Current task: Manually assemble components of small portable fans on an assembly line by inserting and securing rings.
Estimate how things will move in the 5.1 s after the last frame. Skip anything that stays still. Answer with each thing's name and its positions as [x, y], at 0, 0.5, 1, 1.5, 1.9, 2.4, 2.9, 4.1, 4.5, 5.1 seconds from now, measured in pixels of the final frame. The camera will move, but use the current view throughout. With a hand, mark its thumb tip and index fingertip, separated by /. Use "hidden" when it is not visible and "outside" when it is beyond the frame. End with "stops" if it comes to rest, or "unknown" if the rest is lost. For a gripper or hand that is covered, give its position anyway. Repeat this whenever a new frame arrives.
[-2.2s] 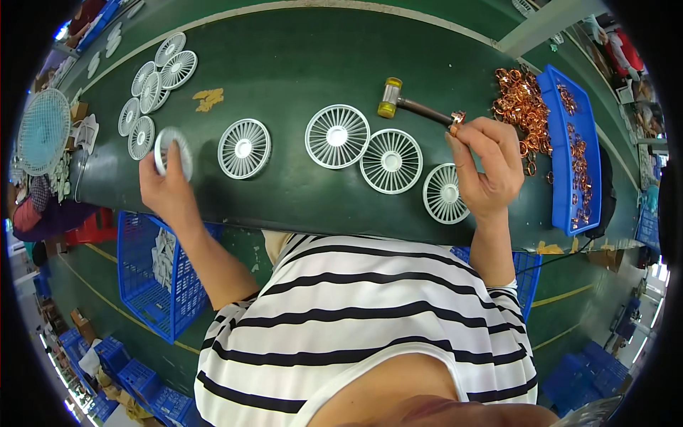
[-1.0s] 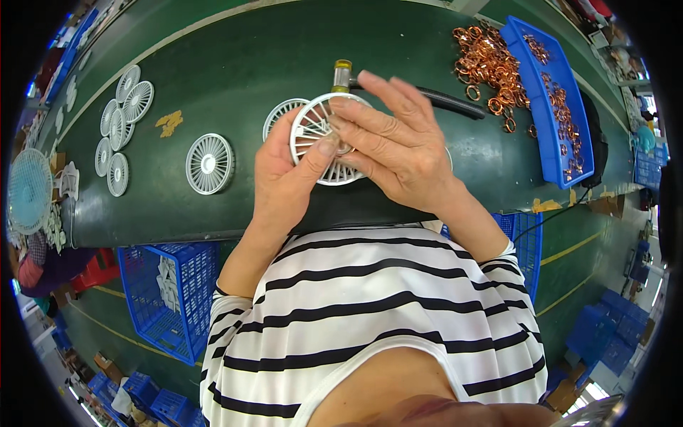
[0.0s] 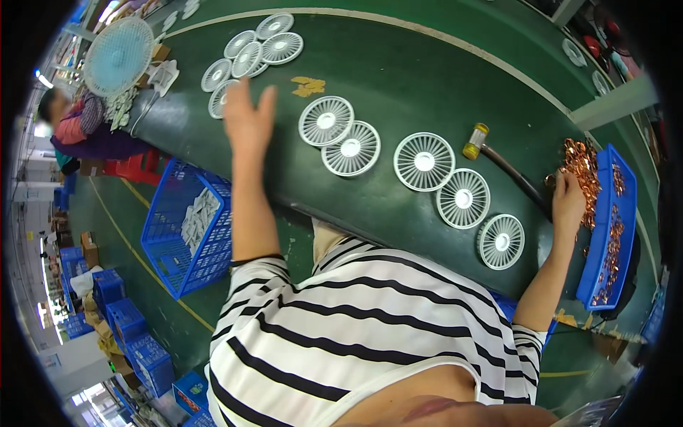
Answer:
white round fan grille: [501, 241] [501, 241] [501, 241] [501, 241] [501, 241] [501, 241] [501, 241] [501, 241] [501, 241] [515, 223]
white round fan grille: [222, 99] [256, 91] [475, 173] [481, 168] [474, 169] [475, 211] [469, 193] [275, 98] [286, 111] [286, 111]
yellow-headed mallet with black grip: [510, 171] [510, 171] [510, 171] [510, 171] [510, 171] [510, 171] [510, 171] [508, 165] [523, 172] [584, 280]
shiny copper ring: hidden [547, 162] [485, 177] [497, 175] [490, 181] [481, 186] [473, 192] hidden hidden hidden
left hand: [270, 90]/[246, 79] [253, 92]/[247, 85] [458, 153]/[468, 145] [465, 167]/[463, 156] [466, 186]/[461, 168] [479, 202]/[486, 183] [464, 184]/[468, 174] [282, 103]/[268, 84] [356, 135]/[353, 107] [500, 241]/[534, 194]
right hand: [560, 171]/[563, 176] [543, 170]/[549, 168] [473, 187]/[487, 189] [491, 179]/[498, 185] [476, 177]/[484, 178] [476, 218]/[483, 194] [471, 201]/[481, 185] [534, 193]/[542, 178] [539, 213]/[544, 207] [555, 322]/[560, 302]

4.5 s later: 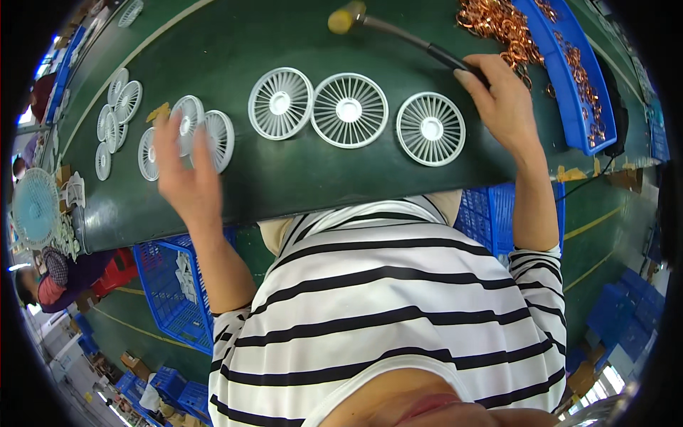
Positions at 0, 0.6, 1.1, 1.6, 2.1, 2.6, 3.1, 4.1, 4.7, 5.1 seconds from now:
white round fan grille: [431, 128] [433, 99] [432, 97] [449, 79] [482, 103] stops
white round fan grille: [349, 110] [349, 110] [349, 110] [356, 118] [357, 118] [367, 96] stops
white round fan grille: [281, 104] [281, 104] [281, 104] [281, 104] [281, 104] [298, 114] [305, 113] [345, 26] stops
white round fan grille: [216, 141] [216, 141] [216, 141] [216, 141] [216, 141] [216, 141] [222, 135] [271, 140] [270, 144] [297, 70]
white round fan grille: [186, 124] [186, 124] [186, 124] [186, 124] [186, 124] [186, 124] [186, 124] [186, 124] [186, 124] [225, 124]
yellow-headed mallet with black grip: [416, 43] [570, 127] [479, 123] [467, 133] [417, 130] [383, 114] [358, 134] [307, 152] [314, 153] [288, 96]
left hand: [205, 132]/[186, 111] [437, 132]/[443, 57] [439, 131]/[426, 40] [357, 146]/[357, 50] [363, 143]/[345, 41] [317, 140]/[278, 47] [273, 156]/[230, 117] [291, 166]/[224, 126] [229, 154]/[164, 129] [244, 145]/[188, 91]
right hand: [465, 75]/[469, 67] [559, 193]/[554, 165] [514, 185]/[515, 156] [504, 190]/[500, 159] [480, 183]/[473, 151] [453, 164]/[441, 128] [429, 173]/[413, 145] [385, 167]/[361, 141] [391, 175]/[371, 149] [372, 129]/[353, 101]

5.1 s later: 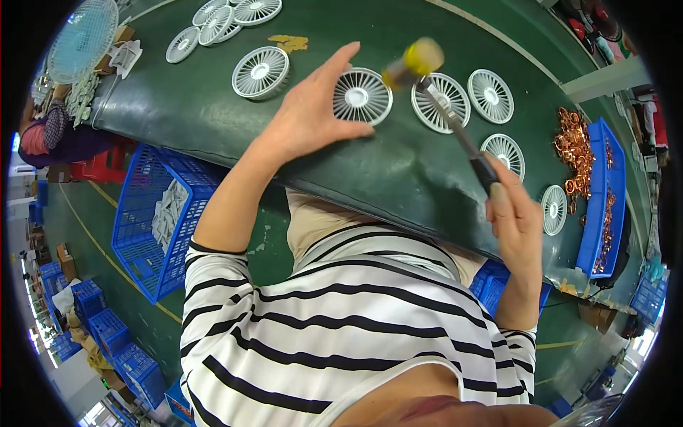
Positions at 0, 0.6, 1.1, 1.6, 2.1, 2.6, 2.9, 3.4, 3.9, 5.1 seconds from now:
white round fan grille: [553, 210] [553, 210] [553, 210] [553, 210] [561, 215] [533, 51] [507, 14] [507, 14] [507, 14] hidden
white round fan grille: [504, 157] [504, 157] [504, 157] [504, 157] [504, 157] [492, 23] outside outside outside hidden
white round fan grille: [490, 96] [490, 96] [490, 96] [490, 96] [490, 96] [488, 6] outside outside hidden hidden
white round fan grille: [441, 102] [441, 102] [441, 102] [441, 102] [441, 102] outside outside outside hidden hidden
white round fan grille: [357, 98] [371, 110] [388, 76] [388, 76] [388, 76] outside outside outside outside hidden
white round fan grille: [260, 72] [260, 72] [310, 112] [324, 109] [387, 129] [455, 21] outside outside outside hidden
white round fan grille: [182, 45] [182, 45] [182, 45] [182, 45] [182, 45] [182, 45] [182, 45] [182, 45] hidden [451, 166]
white round fan grille: [257, 10] [257, 10] [257, 10] [257, 10] [257, 10] [257, 10] [257, 10] [264, 31] [286, 81] [286, 81]
white round fan grille: outside outside outside outside outside outside outside outside [309, 34] [309, 34]
white round fan grille: [208, 11] [208, 11] [208, 11] [208, 11] [208, 11] [208, 11] [208, 11] [220, 14] [263, 26] [263, 26]
white round fan grille: [216, 25] [216, 25] [216, 25] [216, 25] [216, 25] [216, 25] [216, 25] [209, 46] [231, 68] [231, 68]
white round fan grille: [229, 31] [229, 31] [229, 31] [229, 31] [229, 31] [229, 31] [229, 31] [235, 49] [256, 65] [256, 65]
yellow-headed mallet with black grip: [454, 123] [418, 130] [415, 90] [361, 131] [495, 195] [456, 26] [481, 17] [475, 79] [489, 122] [496, 128]
left hand: [367, 128]/[355, 46] [357, 122]/[331, 41] [334, 144]/[307, 68] [339, 145]/[295, 64] [355, 141]/[368, 111] [437, 41]/[435, 14] outside [283, 7]/outside [170, 40]/[154, 31] [427, 143]/[441, 141]
right hand: [493, 188]/[485, 159] [467, 173]/[461, 152] [470, 162]/[457, 131] [418, 163]/[412, 141] [502, 234]/[517, 236] [482, 52]/[497, 47] [499, 48]/[512, 55] [499, 108]/[513, 112] [528, 164]/[531, 160] [462, 193]/[476, 192]

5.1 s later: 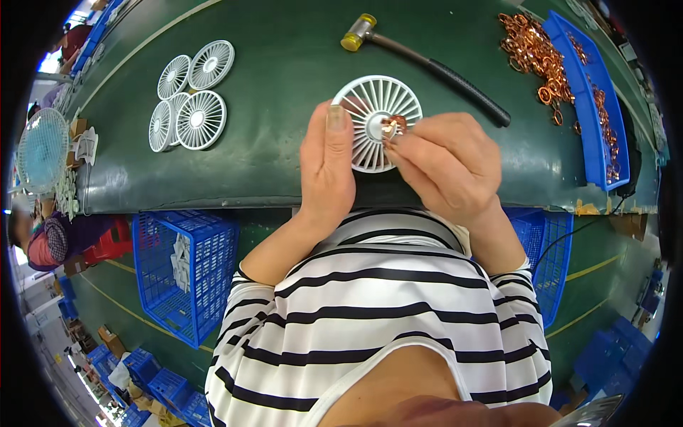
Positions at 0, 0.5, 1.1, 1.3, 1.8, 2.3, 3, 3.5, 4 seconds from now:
white round fan grille: [376, 124] [390, 116] [427, 156] [432, 113] stops
white round fan grille: [201, 120] [201, 120] [201, 120] [201, 120] [201, 120] [249, 145] [393, 133] [400, 161] [334, 105]
shiny copper ring: [393, 128] [401, 122] [428, 167] hidden hidden hidden hidden hidden hidden
shiny copper ring: hidden hidden hidden hidden [530, 123] [479, 132] [398, 138] [371, 123] [343, 109]
left hand: [332, 113]/[357, 104] [380, 135]/[368, 99] [424, 169]/[421, 121] [419, 137]/[442, 103] [243, 101]/[188, 86] [261, 120]/[233, 109] [371, 125]/[367, 126] [387, 162]/[387, 117] [335, 111]/[324, 78]
right hand: [396, 149]/[403, 141] [405, 134]/[414, 112] [500, 129]/[507, 99] [552, 109]/[561, 111] [528, 129]/[531, 128] [469, 144]/[482, 138] [398, 154]/[404, 147] [397, 184]/[400, 152] [536, 86]/[542, 81]

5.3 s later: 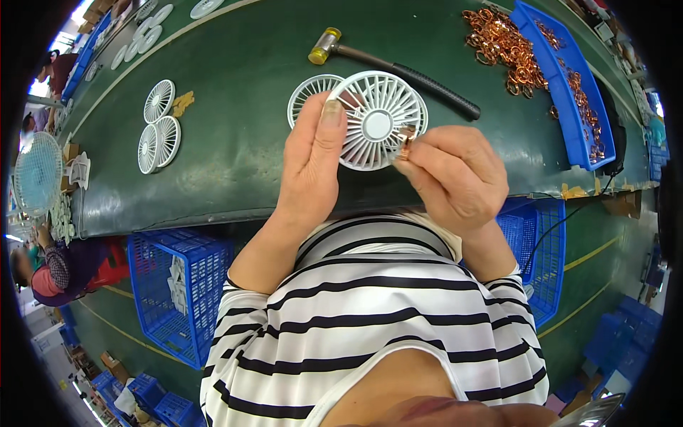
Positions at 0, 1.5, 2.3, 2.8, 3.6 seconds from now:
white round fan grille: [375, 121] [251, 104] [360, 133] [256, 124] [247, 152]
yellow-headed mallet with black grip: [394, 67] [394, 67] [394, 67] [393, 65] [382, 38]
shiny copper ring: [406, 142] [258, 105] [369, 142] [265, 124] hidden
left hand: [332, 103]/[359, 98] [254, 109]/[225, 90] [359, 148]/[332, 107] [259, 139]/[232, 116] [292, 164]/[220, 118]
right hand: [400, 160]/[413, 150] [505, 97]/[514, 98] [374, 137]/[378, 119] [438, 101]/[445, 82] [460, 127]/[445, 115]

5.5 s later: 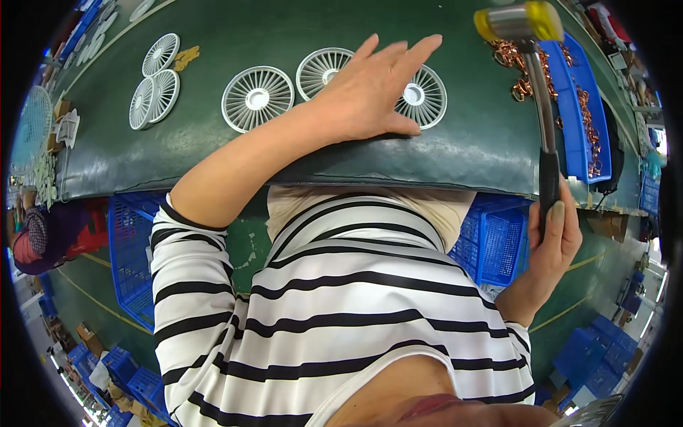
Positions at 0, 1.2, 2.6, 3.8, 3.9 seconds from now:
white round fan grille: [414, 97] [315, 88] outside stops
white round fan grille: [161, 54] [161, 54] [184, 60] [385, 143] [390, 148]
yellow-headed mallet with black grip: [542, 107] [467, 71] [476, 78] stops
left hand: [416, 128]/[437, 37] [312, 109]/[324, 77] [193, 39]/[165, 63] [383, 128]/[380, 102] [389, 139]/[385, 111]
right hand: [547, 200]/[544, 169] [503, 114]/[507, 99] [457, 112]/[462, 109] [384, 155]/[393, 129] [385, 165]/[392, 139]

